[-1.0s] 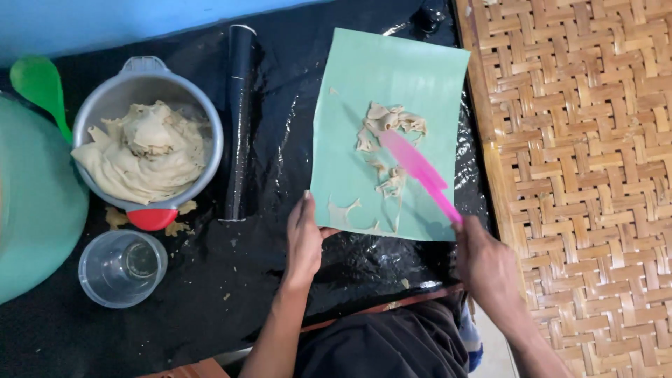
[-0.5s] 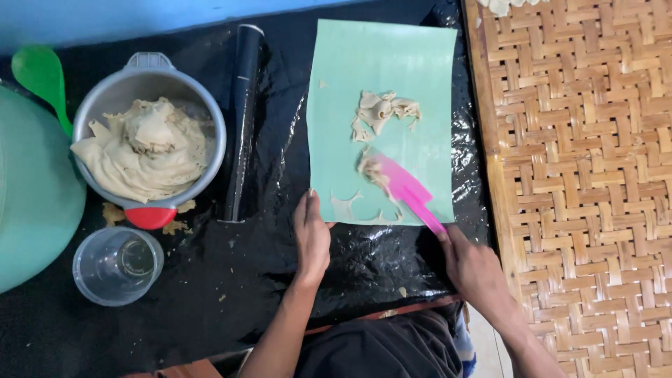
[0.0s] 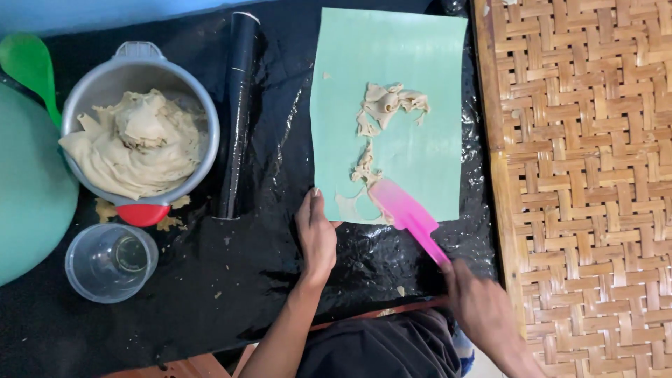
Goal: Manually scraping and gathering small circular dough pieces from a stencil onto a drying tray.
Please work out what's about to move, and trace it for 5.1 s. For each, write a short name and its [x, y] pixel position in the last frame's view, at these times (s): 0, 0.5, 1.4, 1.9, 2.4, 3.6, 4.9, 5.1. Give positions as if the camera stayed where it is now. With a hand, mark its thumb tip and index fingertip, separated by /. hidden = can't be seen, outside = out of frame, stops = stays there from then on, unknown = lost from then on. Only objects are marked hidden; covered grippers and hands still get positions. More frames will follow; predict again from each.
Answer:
pink plastic spatula: [414, 220] [384, 219] [410, 185] [384, 177] [405, 232] [417, 163] [369, 95] [342, 97]
light green plastic sheet: [388, 118] [394, 120] [388, 127] [380, 130] [371, 142] [377, 147] [359, 155] [359, 157]
small heap of dough scraps: [390, 105] [390, 105] [390, 105] [377, 118] [374, 127] [381, 130] [353, 137] [353, 137]
left hand: [315, 192]/[330, 184] [294, 190]/[336, 182] [315, 193]/[338, 188] [313, 201]/[336, 197] [300, 210]/[322, 208] [305, 213]/[325, 216] [287, 216]/[297, 225] [287, 217]/[296, 224]
right hand: [449, 270]/[458, 279] [426, 259]/[434, 276] [459, 219]/[454, 198] [422, 222]/[417, 196] [460, 262]/[448, 229] [458, 207]/[450, 206] [424, 120]/[416, 106] [400, 98]/[388, 85]

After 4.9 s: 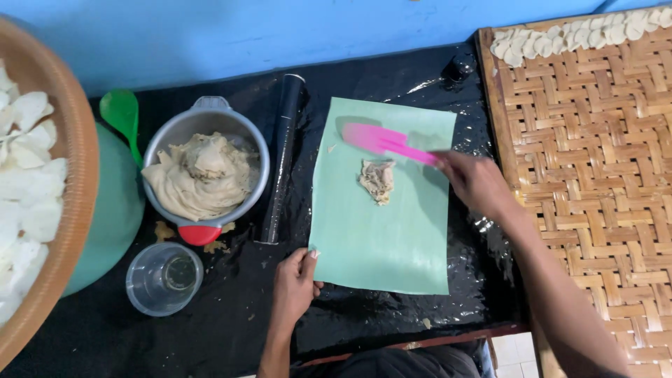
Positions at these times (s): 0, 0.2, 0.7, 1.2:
pink plastic spatula: [392, 144] [368, 145] [425, 180] [501, 153]
left hand: [315, 251]/[323, 260] [315, 252]/[322, 260] [319, 257]/[308, 269] [287, 206]/[275, 204]
right hand: [441, 165]/[434, 153] [420, 146]/[408, 136] [488, 197]/[478, 182] [526, 208]/[526, 185]

